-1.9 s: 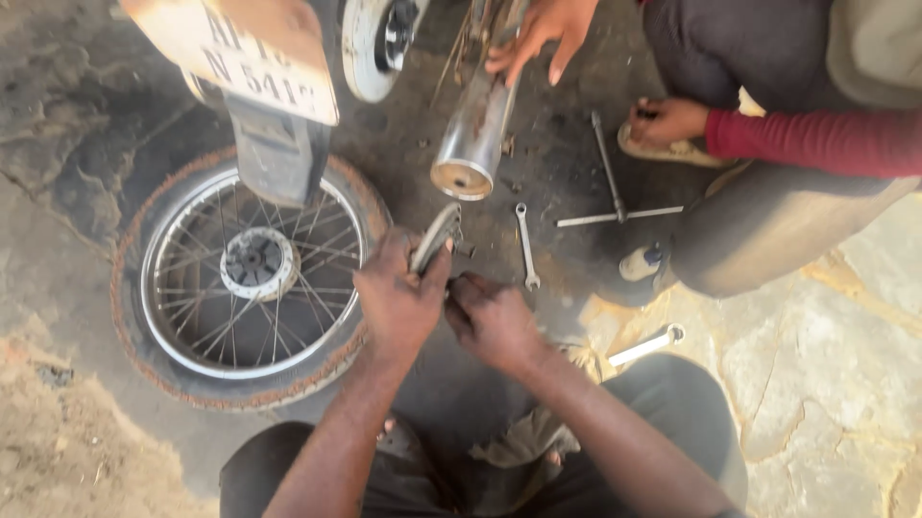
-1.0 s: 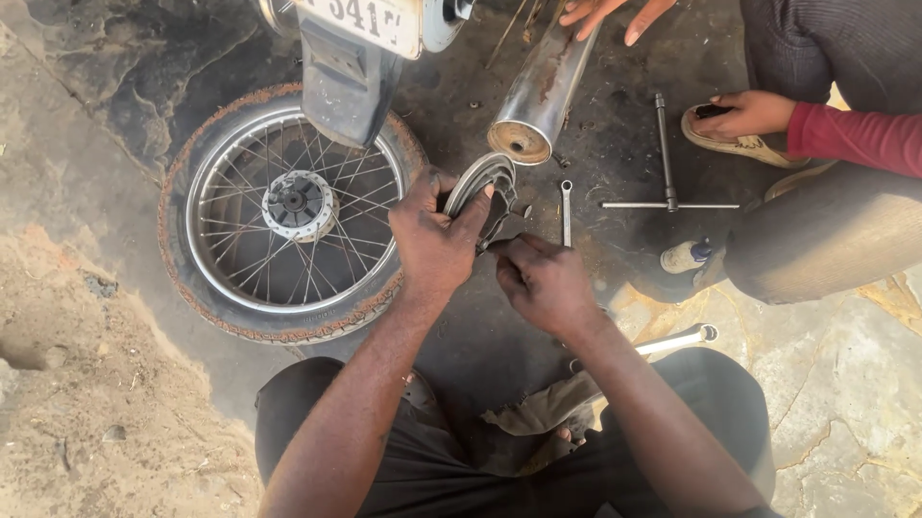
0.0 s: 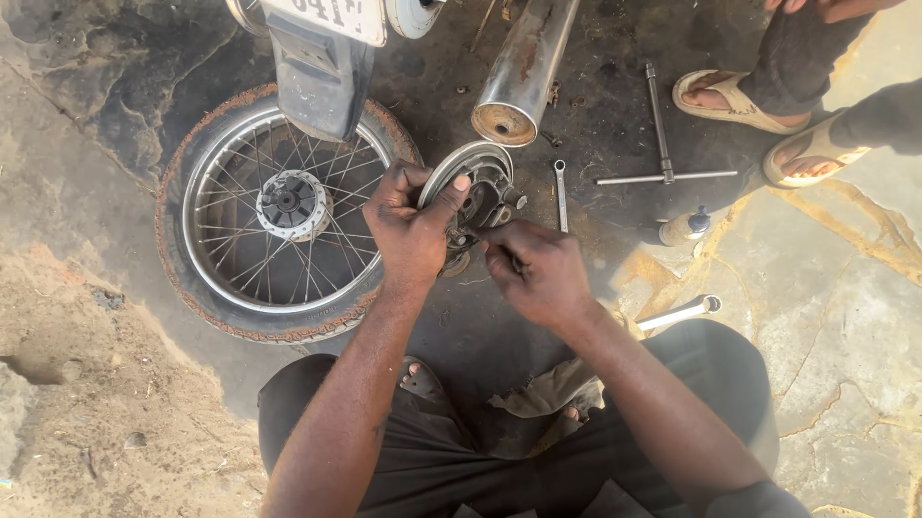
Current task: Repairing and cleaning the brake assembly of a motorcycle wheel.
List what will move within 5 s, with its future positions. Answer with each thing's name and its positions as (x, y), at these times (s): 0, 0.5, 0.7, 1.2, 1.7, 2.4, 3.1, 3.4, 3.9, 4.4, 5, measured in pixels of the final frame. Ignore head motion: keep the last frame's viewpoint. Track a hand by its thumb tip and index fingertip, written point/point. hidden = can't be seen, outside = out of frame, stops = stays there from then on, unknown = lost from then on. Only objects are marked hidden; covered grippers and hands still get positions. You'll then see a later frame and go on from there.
round metal brake backing plate: (470, 191) (470, 190) (483, 193) (483, 200) (493, 207) (493, 212) (495, 212) (494, 208) (494, 208) (484, 214) (498, 225)
thin looped steel cable with frayed end: (480, 235) (481, 245) (512, 217) (488, 237) (512, 199) (500, 235) (487, 241) (484, 234) (486, 237) (545, 213) (577, 270)
left hand: (463, 181)/(444, 191) (440, 173)/(430, 185) (454, 183)/(442, 193) (451, 185)/(443, 200) (488, 202)/(475, 214) (476, 195)/(464, 210) (478, 198)/(468, 217) (477, 196)/(465, 212) (473, 192)/(462, 208) (456, 186)/(443, 202) (463, 183)/(454, 190)
right hand: (491, 251)/(487, 240) (494, 258)/(487, 244) (514, 237)/(509, 229) (501, 245)/(498, 235) (514, 222)/(514, 215) (503, 245)/(504, 233) (496, 253)/(500, 249) (491, 244)/(491, 244) (491, 251)/(495, 247) (553, 213)/(550, 208) (567, 215)/(562, 239)

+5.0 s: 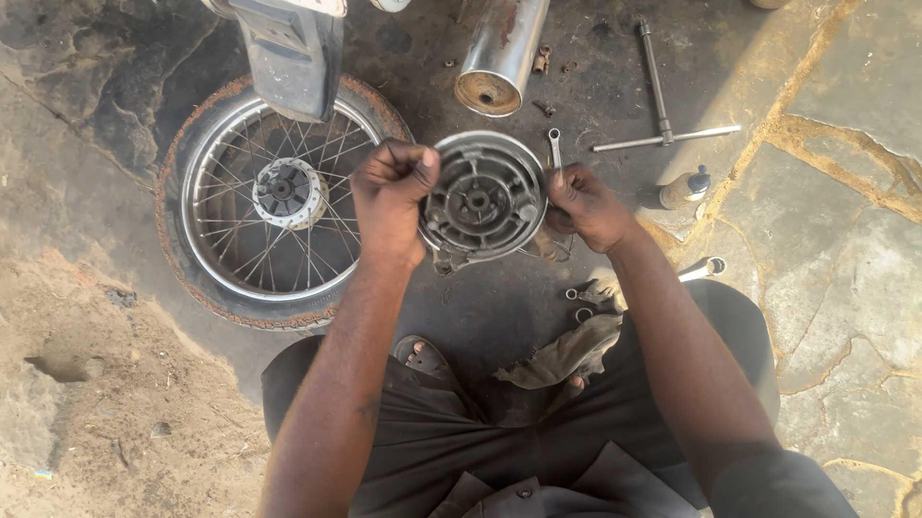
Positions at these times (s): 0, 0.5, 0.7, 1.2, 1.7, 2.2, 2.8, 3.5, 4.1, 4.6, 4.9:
round metal brake backing plate: (480, 196) (523, 222) (543, 221) (553, 230) (554, 166) (559, 137) (495, 132) (502, 141) (517, 137) (473, 119) (504, 131)
thin looped steel cable with frayed end: (565, 237) hidden hidden hidden (565, 274) (622, 261) (709, 242) (507, 193) (527, 184) (499, 189) (516, 174)
left hand: (438, 153)/(430, 162) (435, 123)/(406, 119) (437, 147)/(424, 134) (463, 157)/(411, 110) (505, 243)/(458, 201) (544, 218)/(550, 204) (478, 195)/(471, 148) (469, 200)/(474, 169) (473, 187)/(484, 163) (468, 190)/(472, 172) (475, 197)/(476, 171)
right hand: (551, 182)/(548, 207) (536, 234)/(545, 259) (528, 255)/(545, 257) (526, 267)/(533, 265) (622, 194)/(593, 211) (602, 171)/(585, 185) (604, 163)/(603, 166) (518, 217)/(513, 201) (542, 212)/(531, 185) (519, 217)/(507, 188) (523, 202)/(525, 186)

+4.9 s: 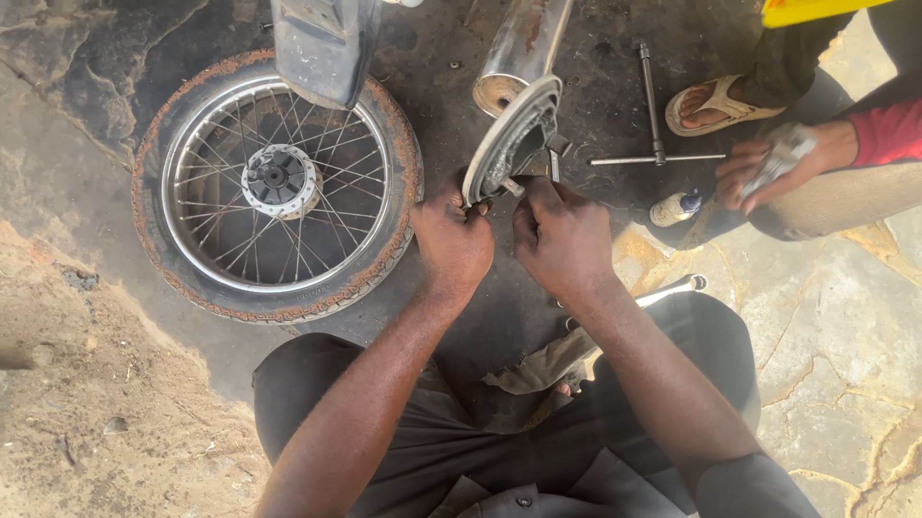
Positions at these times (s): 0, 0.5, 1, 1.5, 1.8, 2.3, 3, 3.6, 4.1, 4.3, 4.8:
round metal brake backing plate: (513, 140) (504, 137) (496, 138) (499, 137) (501, 139) (500, 148) (508, 151) (510, 157) (516, 193) (515, 194) (519, 184)
thin looped steel cable with frayed end: (521, 183) (516, 181) (497, 194) (512, 185) (504, 192) (497, 197) (562, 161) (547, 177) (550, 194) (554, 193) (569, 182)
left hand: (479, 202)/(482, 177) (472, 198)/(474, 185) (465, 199)/(474, 179) (465, 198)/(473, 182) (468, 202)/(470, 184) (465, 202)/(477, 185) (473, 204)/(478, 182) (469, 197)/(477, 183) (523, 243)/(518, 221) (520, 231)/(489, 188) (510, 225)/(495, 193)
right hand: (526, 211)/(530, 196) (517, 209)/(518, 195) (509, 217)/(505, 199) (519, 214)/(519, 194) (517, 215)/(518, 203) (509, 219)/(502, 202) (581, 178)/(577, 167) (565, 182)/(558, 174) (562, 190)/(555, 190) (566, 201)/(559, 198) (581, 195)/(582, 189)

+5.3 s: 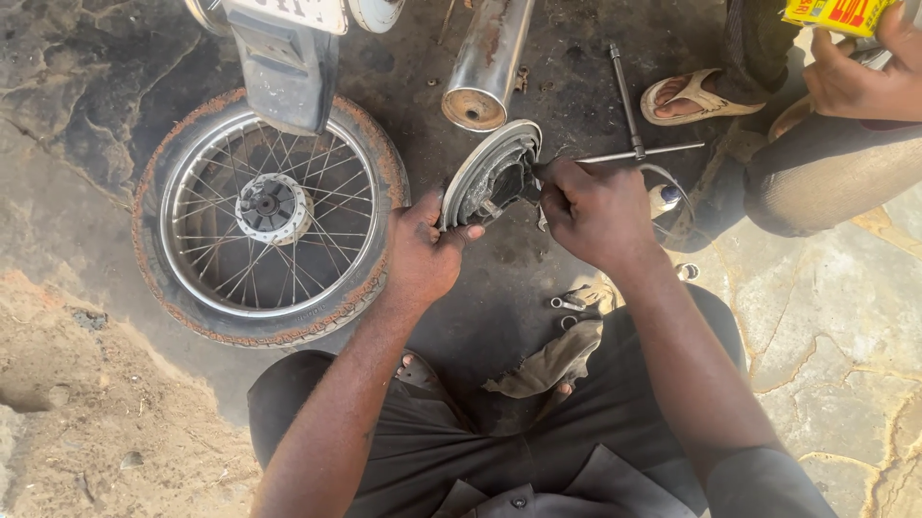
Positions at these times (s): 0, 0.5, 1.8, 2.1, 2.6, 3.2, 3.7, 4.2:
round metal brake backing plate: (493, 177) (491, 179) (483, 178) (482, 184) (487, 184) (485, 184) (476, 180) (488, 196)
thin looped steel cable with frayed end: (536, 170) (533, 171) (497, 191) (493, 200) (543, 157) (522, 169) (486, 219) (471, 199)
left hand: (483, 225)/(468, 205) (479, 224)/(465, 211) (474, 222)/(458, 204) (472, 227)/(459, 195) (473, 226)/(463, 198) (469, 227)/(458, 181) (465, 221)/(445, 211) (470, 205)/(473, 201)
right hand: (554, 191)/(551, 185) (549, 178)/(546, 173) (509, 202)/(506, 192) (505, 210)/(504, 206) (559, 170)/(556, 167) (529, 178)/(524, 172) (498, 224)/(491, 225) (487, 220)/(481, 203)

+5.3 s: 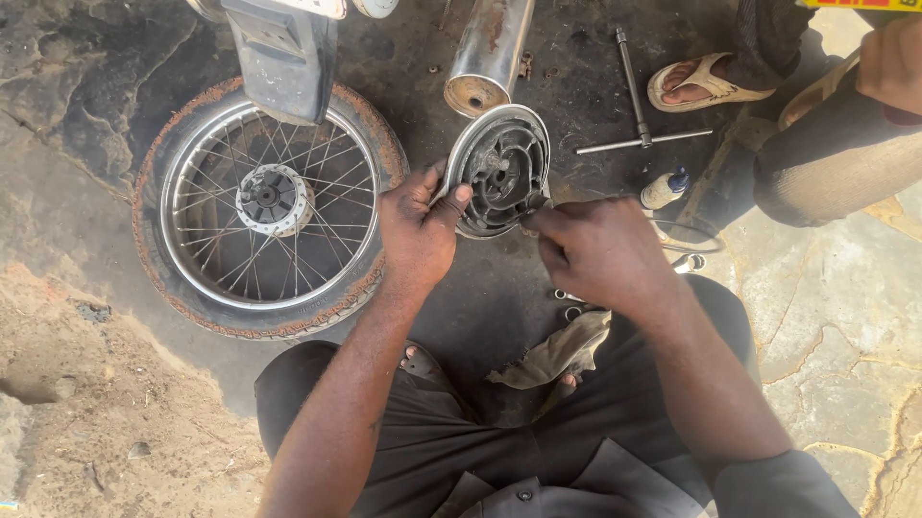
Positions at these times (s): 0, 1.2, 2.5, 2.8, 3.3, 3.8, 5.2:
round metal brake backing plate: (497, 171) (492, 170) (482, 177) (479, 178) (487, 166) stops
thin looped steel cable with frayed end: (523, 219) (496, 203) (485, 222) (489, 219) (527, 299) (568, 177) (537, 172)
left hand: (470, 187)/(463, 165) (470, 188)/(459, 166) (463, 188)/(457, 167) (464, 185)/(454, 157) (453, 175)/(450, 171) (469, 189)/(457, 195) (480, 196)/(461, 208)
right hand: (549, 242)/(531, 229) (503, 212)/(498, 209) (496, 241)/(494, 230) (507, 236)/(499, 224) (551, 182)/(542, 179) (589, 188)/(590, 176) (554, 178)/(553, 175)

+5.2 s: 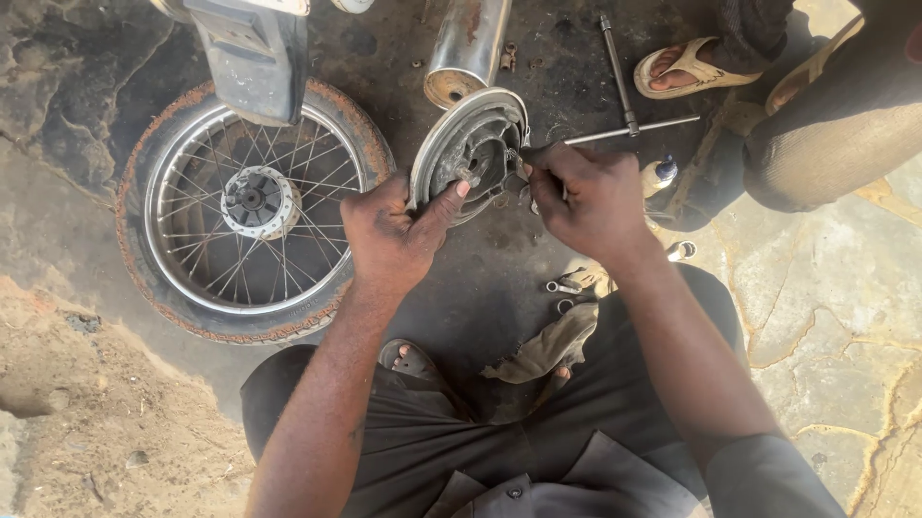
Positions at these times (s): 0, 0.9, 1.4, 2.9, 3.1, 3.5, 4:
round metal brake backing plate: (470, 157) (471, 170) (489, 176) (482, 169) (480, 169) (459, 166) (425, 147)
thin looped steel cable with frayed end: (520, 158) (517, 175) (521, 170) (522, 174) (535, 146) (520, 168) (531, 152)
left hand: (461, 188)/(443, 200) (465, 205)/(432, 222) (483, 209)/(459, 195) (467, 205)/(444, 176) (468, 202)/(445, 176) (446, 191)/(435, 184) (399, 171)/(395, 182)
right hand: (538, 163)/(537, 161) (536, 191)/(530, 182) (528, 185)/(528, 185) (531, 159)/(531, 164) (523, 163)/(530, 167) (527, 176)/(542, 178) (532, 150)/(519, 135)

